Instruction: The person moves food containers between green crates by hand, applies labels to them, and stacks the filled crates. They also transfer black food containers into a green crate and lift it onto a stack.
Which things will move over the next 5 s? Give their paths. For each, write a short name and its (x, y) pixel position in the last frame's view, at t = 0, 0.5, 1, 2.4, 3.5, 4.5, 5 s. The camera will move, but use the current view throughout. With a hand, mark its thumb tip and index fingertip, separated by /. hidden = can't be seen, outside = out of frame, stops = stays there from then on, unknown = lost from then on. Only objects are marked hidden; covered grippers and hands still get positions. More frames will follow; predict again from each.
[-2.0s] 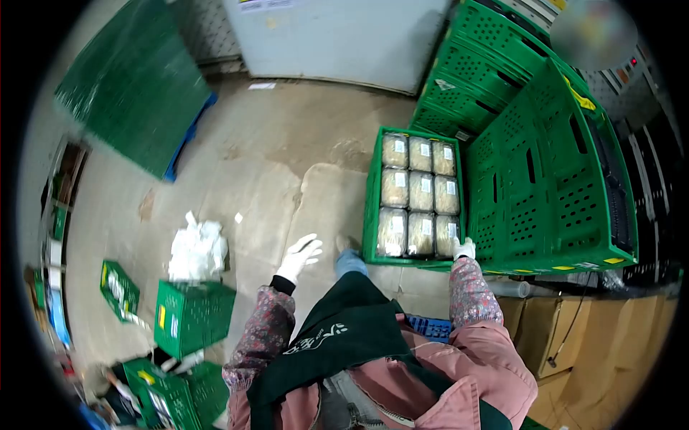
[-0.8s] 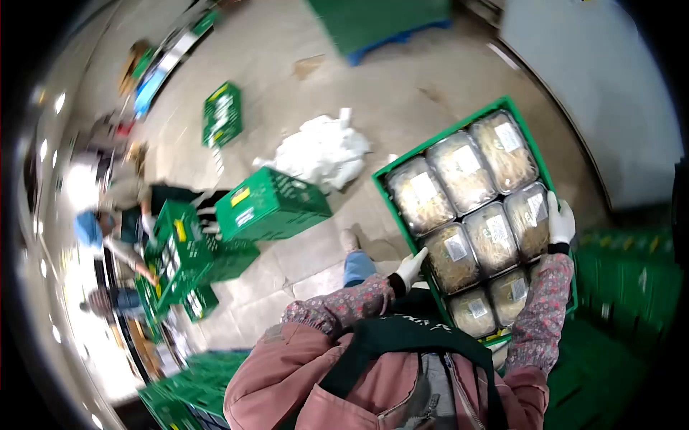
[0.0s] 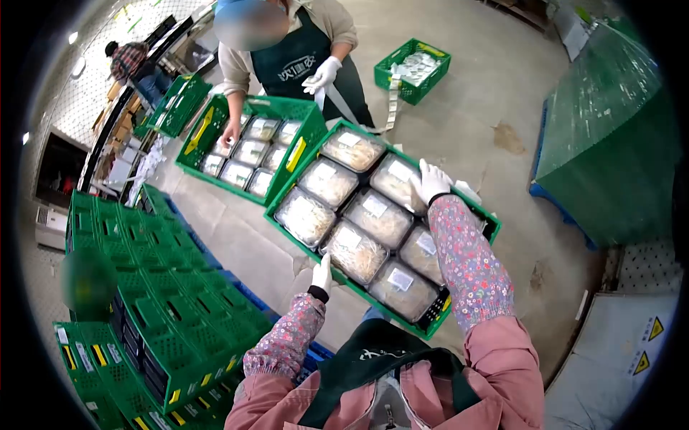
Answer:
green crate with yellow handles: (377, 226) (380, 197) (417, 193) (383, 214) stops
pair of clear-lidded food containers: (409, 282) (409, 282) (409, 282) (409, 282) (409, 282) (494, 367) (326, 206)
clear-lidded food container: hidden (459, 200) (459, 200) (459, 200) (459, 200) (458, 205) (260, 202)
left hand: (325, 258)/(334, 265) (320, 218)/(330, 226) (415, 249)/(416, 260) (333, 247)/(328, 258) (282, 247)/(286, 253) (440, 203)/(443, 210) (240, 216)/(238, 219)
right hand: (412, 180)/(422, 164) (478, 301)/(487, 299) (412, 356)/(410, 356) (345, 362)/(342, 363) (460, 267)/(469, 263) (508, 398)/(501, 401) (374, 231)/(377, 234)

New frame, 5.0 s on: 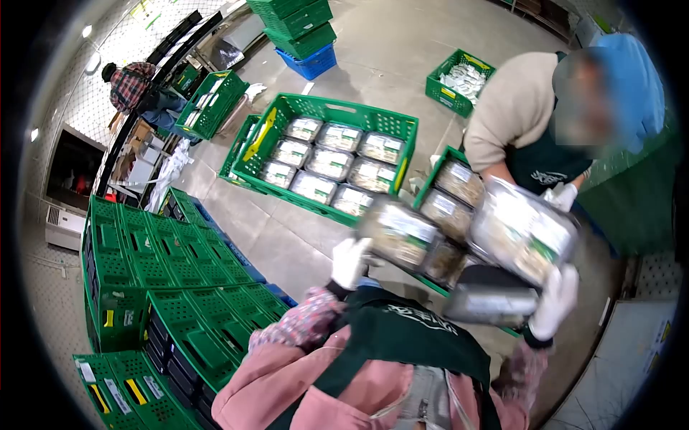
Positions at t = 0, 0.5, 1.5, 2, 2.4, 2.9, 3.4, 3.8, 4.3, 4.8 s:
pair of clear-lidded food containers: (514, 247) (374, 154) (376, 144) (376, 144) (376, 144) (376, 144) hidden hidden hidden hidden
clear-lidded food container: (398, 231) (276, 202) (358, 182) (354, 187) stops
pair of clear-lidded food containers: (490, 233) (490, 233) (490, 233) (504, 249) (561, 321) (456, 198) (327, 135) stops
clear-lidded food container: hidden hidden (505, 197) (505, 197) (504, 202) (350, 209) (256, 205) (304, 166) stops
left hand: (369, 246)/(363, 249) (249, 212)/(256, 217) (346, 148)/(343, 148) (461, 236)/(464, 248) (498, 204)/(498, 212) (333, 223)/(339, 230) (241, 214)/(249, 218) (276, 170)/(280, 190) (300, 142)/(297, 140) (391, 175)/(395, 175)
right hand: (552, 269)/(551, 271) (397, 137)/(410, 138) (529, 298)/(529, 299) (521, 261)/(518, 266) (571, 348)/(563, 356) (511, 214)/(506, 218) (364, 138)/(367, 144) (376, 191)/(375, 192) (499, 269)/(492, 272) (460, 220)/(463, 229)

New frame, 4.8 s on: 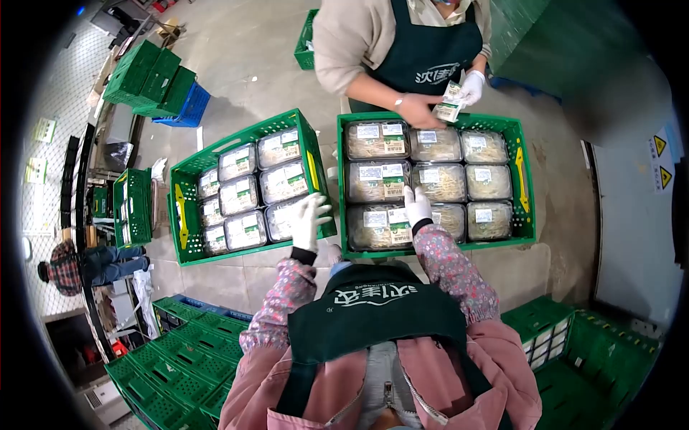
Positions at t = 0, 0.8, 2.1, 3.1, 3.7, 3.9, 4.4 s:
pair of clear-lidded food containers: (379, 196) (331, 206) (207, 193) hidden hidden hidden hidden
clear-lidded food container: (377, 140) (255, 211) (214, 242) hidden hidden hidden hidden
pair of clear-lidded food containers: (489, 193) hidden hidden (480, 190) (577, 217) (582, 217) (267, 184)
clear-lidded food container: (484, 146) (484, 146) (484, 146) (484, 146) (482, 147) (504, 189) (274, 262)
left hand: (312, 200)/(317, 194) (241, 225)/(244, 223) (223, 210)/(220, 209) (427, 235)/(426, 234) (469, 152)/(469, 156) (488, 193)/(487, 189) (280, 282)/(279, 292)
right hand: (406, 187)/(414, 191) (395, 181)/(397, 185) (371, 238)/(371, 240) (501, 183)/(507, 187) (600, 227)/(600, 232) (610, 226)/(609, 231) (273, 170)/(278, 159)

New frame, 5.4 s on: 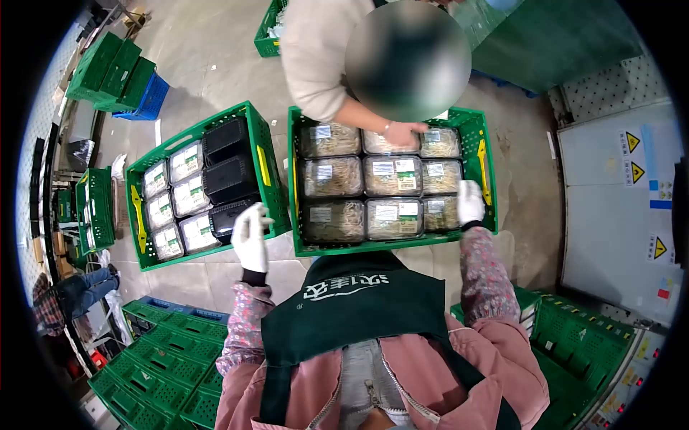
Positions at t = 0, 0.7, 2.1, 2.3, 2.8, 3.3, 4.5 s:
pair of clear-lidded food containers: (393, 190) (502, 190) (185, 192) stops
clear-lidded food container: (390, 140) (391, 141) (191, 239) stops
pair of clear-lidded food containers: (333, 190) (333, 190) (333, 190) (333, 190) (333, 190) (364, 196) (149, 222)
clear-lidded food container: (332, 140) (332, 140) (332, 140) (332, 140) (332, 140) (333, 145) (159, 262)
left hand: (258, 213)/(261, 206) (379, 148)/(377, 153) (177, 244)/(178, 242) (197, 232)/(197, 222) (263, 244)/(263, 232) (308, 166)/(312, 166) (165, 282)/(161, 280)
right hand: (462, 183)/(469, 182) (521, 196)/(522, 202) (310, 200)/(310, 194) (447, 196)/(447, 192) (383, 187)/(385, 189) (386, 185)/(389, 188) (182, 202)/(175, 195)

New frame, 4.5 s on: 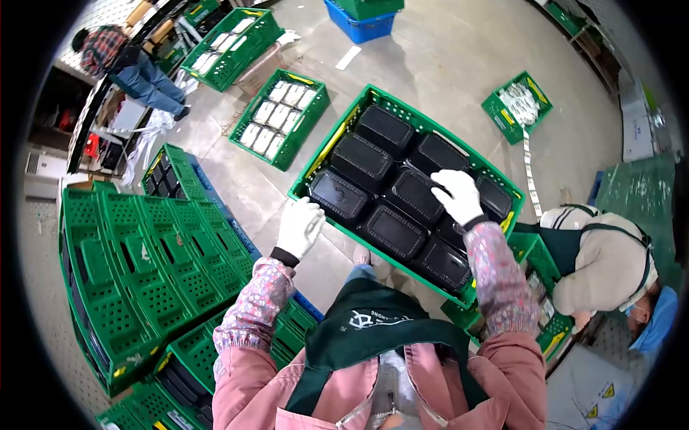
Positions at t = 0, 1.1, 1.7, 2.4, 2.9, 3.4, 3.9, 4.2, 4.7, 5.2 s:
green crate with yellow handles: (409, 193) (360, 282) outside (228, 381) (243, 416) (199, 414) stops
green crate with yellow handles: hidden hidden (455, 428) (455, 428) (455, 428) (455, 428) (455, 428) outside (447, 420) (473, 428)
left hand: (321, 220)/(321, 214) (275, 415)/(276, 411) outside outside outside (444, 395)/(442, 391) (509, 382)/(504, 380) (498, 413)/(496, 406) (469, 415)/(471, 410) (478, 424)/(478, 420)
right hand: (441, 192)/(442, 178) (529, 173)/(525, 178) outside (125, 329)/(121, 328) (116, 379)/(108, 372) outside outside outside outside outside

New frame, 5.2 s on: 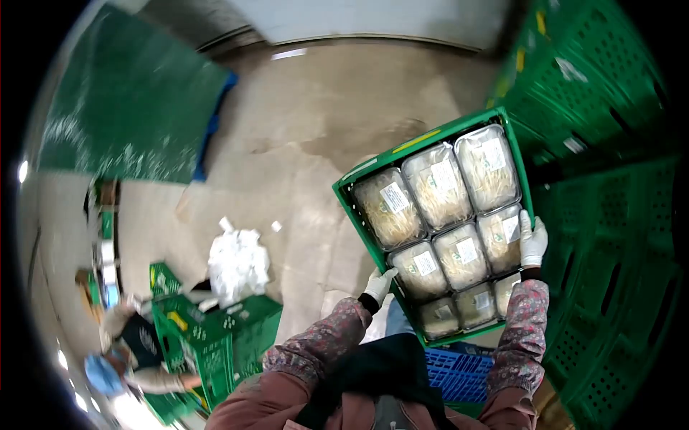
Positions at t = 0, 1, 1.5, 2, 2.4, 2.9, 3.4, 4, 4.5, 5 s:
green crate with yellow handles: (447, 226) (222, 418) outside outside (206, 417) (213, 390) (210, 402) stops
left hand: (395, 269)/(394, 263) outside outside outside outside (225, 419)/(227, 417) (221, 427)/(223, 425) (226, 423)/(228, 422) stops
right hand: (524, 214)/(530, 219) outside outside outside outside/(180, 426) (182, 392)/(181, 387) (192, 411)/(185, 408) (215, 425)/(214, 423) (238, 428)/(237, 422) (241, 423)/(241, 418)

